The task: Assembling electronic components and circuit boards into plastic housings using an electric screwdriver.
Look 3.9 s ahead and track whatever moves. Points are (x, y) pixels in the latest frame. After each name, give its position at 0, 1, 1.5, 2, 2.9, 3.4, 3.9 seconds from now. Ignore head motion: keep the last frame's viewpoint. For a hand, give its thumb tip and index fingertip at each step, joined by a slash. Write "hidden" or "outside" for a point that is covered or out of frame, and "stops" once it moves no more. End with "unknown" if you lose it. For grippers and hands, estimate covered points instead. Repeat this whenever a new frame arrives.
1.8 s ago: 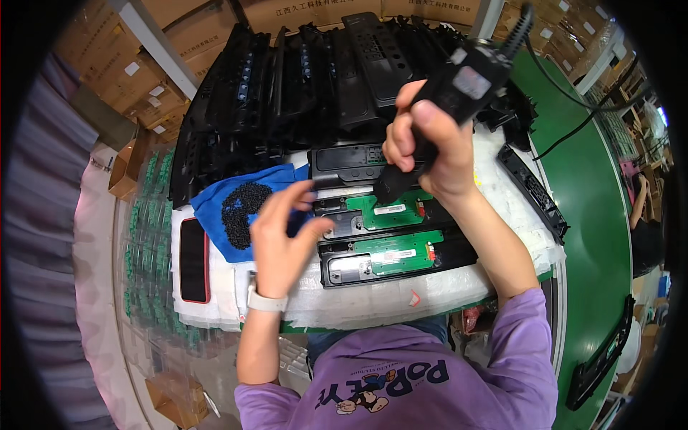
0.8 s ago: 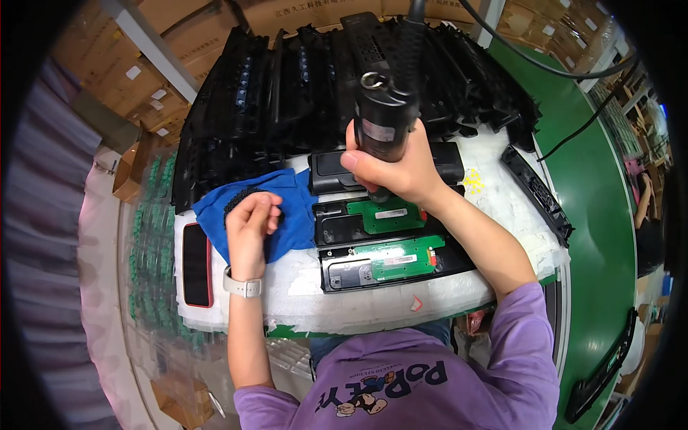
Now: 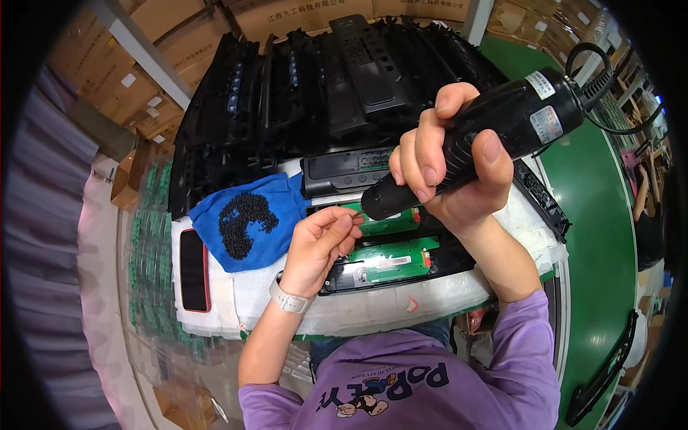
black electric screwdriver: (475, 140) (422, 127) (389, 133) (391, 134) (441, 142) (433, 135) (398, 153)
left hand: (348, 216)/(360, 216) (334, 219)/(335, 218) (338, 219)/(339, 221) (341, 225)/(342, 226) (350, 231)/(349, 225) (337, 227)/(335, 219) (338, 217)/(344, 219)
right hand: (505, 139)/(439, 102) (383, 141)/(376, 124) (346, 166)/(358, 156) (351, 170)/(353, 150) (453, 107)/(420, 105) (419, 124)/(388, 123) (345, 196)/(353, 172)

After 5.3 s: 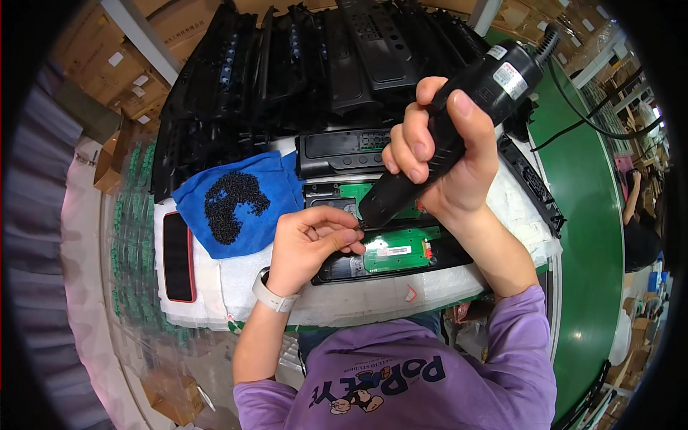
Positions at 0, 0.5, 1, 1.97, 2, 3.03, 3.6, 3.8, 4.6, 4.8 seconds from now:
black electric screwdriver: (454, 131) (468, 103) (446, 107) (507, 132) (507, 132) (481, 131) (438, 143) (432, 141) (544, 183) (542, 187)
left hand: (353, 233)/(356, 223) (309, 201)/(320, 191) (301, 195)/(313, 200) (341, 212)/(343, 205) (344, 214)/(346, 206) (248, 192)/(229, 175) (228, 190)/(223, 189) (251, 183)/(255, 186) (360, 213)/(370, 216) (364, 216)/(374, 219)
right hand: (460, 91)/(423, 97) (433, 108)/(421, 101) (407, 139)/(408, 130) (526, 138)/(463, 109) (535, 133)/(472, 107) (435, 156)/(423, 135) (384, 182)/(395, 161) (380, 186)/(391, 166) (585, 208)/(533, 134) (574, 213)/(519, 147)

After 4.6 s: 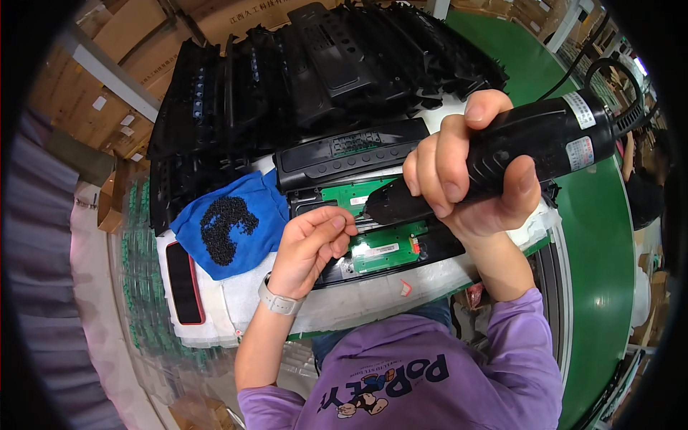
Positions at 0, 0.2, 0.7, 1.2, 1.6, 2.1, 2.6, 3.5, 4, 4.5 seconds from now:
black electric screwdriver: (497, 153) (495, 158) (486, 160) (459, 144) (448, 116) (427, 129) (484, 125) (466, 131) (468, 95) (447, 92)
left hand: (339, 217)/(350, 219) (343, 219)/(355, 221) (345, 226)/(354, 220) (341, 219)/(351, 216) (324, 191)/(328, 190) (327, 191)/(331, 193) (329, 195)/(333, 197) (351, 215)/(356, 206) (304, 194)/(315, 190) (297, 187)/(310, 193)
right hand: (551, 170)/(474, 105) (539, 178)/(462, 122) (509, 178)/(447, 129) (485, 103)/(446, 92) (410, 133)/(405, 119) (378, 169)/(388, 146) (456, 145)/(434, 117) (486, 91)/(456, 91) (433, 95)/(429, 90) (412, 97)/(421, 107)

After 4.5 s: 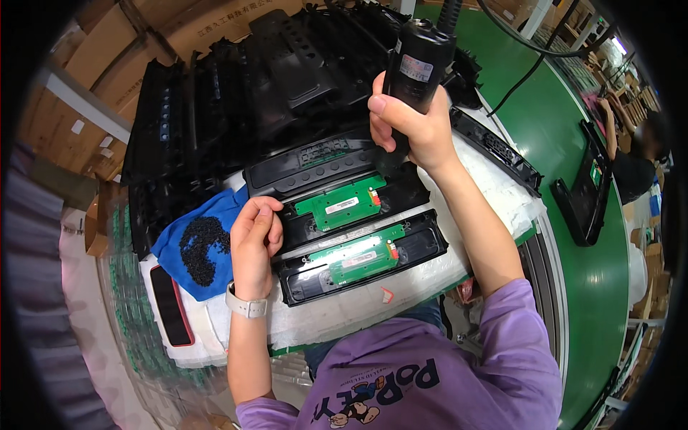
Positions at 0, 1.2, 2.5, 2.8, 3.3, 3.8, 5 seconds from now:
black electric screwdriver: (410, 90) (423, 145) (255, 134) (253, 150) (400, 136) (395, 149) (388, 185)
left hand: (267, 203)/(280, 208) (331, 246)/(329, 239) (266, 205)/(274, 207) (281, 216)/(279, 211) (314, 239)/(315, 228) (328, 252)/(321, 232) (287, 234)/(279, 229)
right hand: (372, 100)/(384, 109) (445, 101)/(403, 105) (227, 176)/(247, 175) (229, 202)/(237, 178) (429, 89)/(383, 91) (398, 114)/(359, 120) (345, 252)/(330, 202)

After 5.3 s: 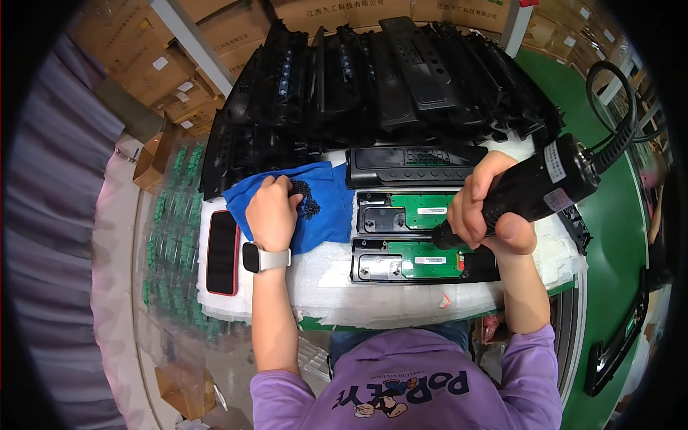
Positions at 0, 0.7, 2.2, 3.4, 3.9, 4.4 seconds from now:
black electric screwdriver: (518, 191) (535, 184) (551, 203) (544, 192) (535, 178) (495, 170)
left hand: (294, 195)/(288, 189) (347, 187)/(356, 195) (408, 247)/(413, 239) (412, 251)/(413, 244) (414, 255)/(416, 252) (417, 253)/(415, 255)
right hand: (506, 227)/(484, 186) (519, 215)/(493, 176) (576, 240)/(532, 185) (571, 208)/(524, 169) (500, 203)/(485, 178) (452, 205)/(461, 186)

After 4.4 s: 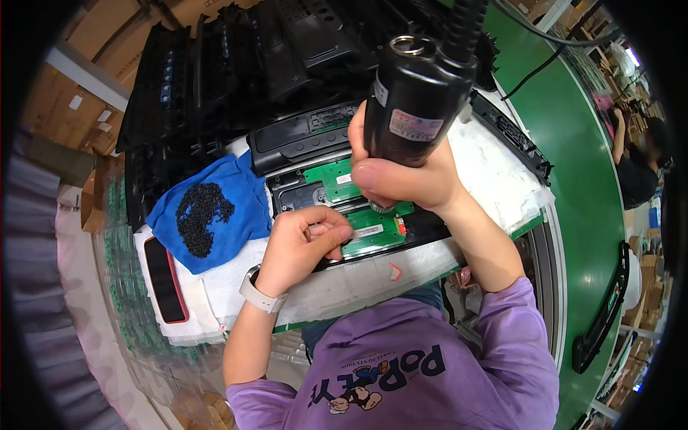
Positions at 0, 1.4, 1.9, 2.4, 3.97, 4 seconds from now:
black electric screwdriver: (409, 116) (470, 140) (453, 129) (439, 141) (457, 141) (456, 138)
left hand: (347, 230)/(348, 232) (343, 224)/(345, 218) (338, 222)/(340, 217) (333, 212)/(341, 209) (324, 214)/(331, 206) (317, 206)/(324, 198)
right hand: (355, 176)/(367, 148) (527, 115)/(471, 91) (394, 185)/(384, 146) (371, 208)/(384, 174) (480, 117)/(433, 99) (469, 125)/(418, 108)

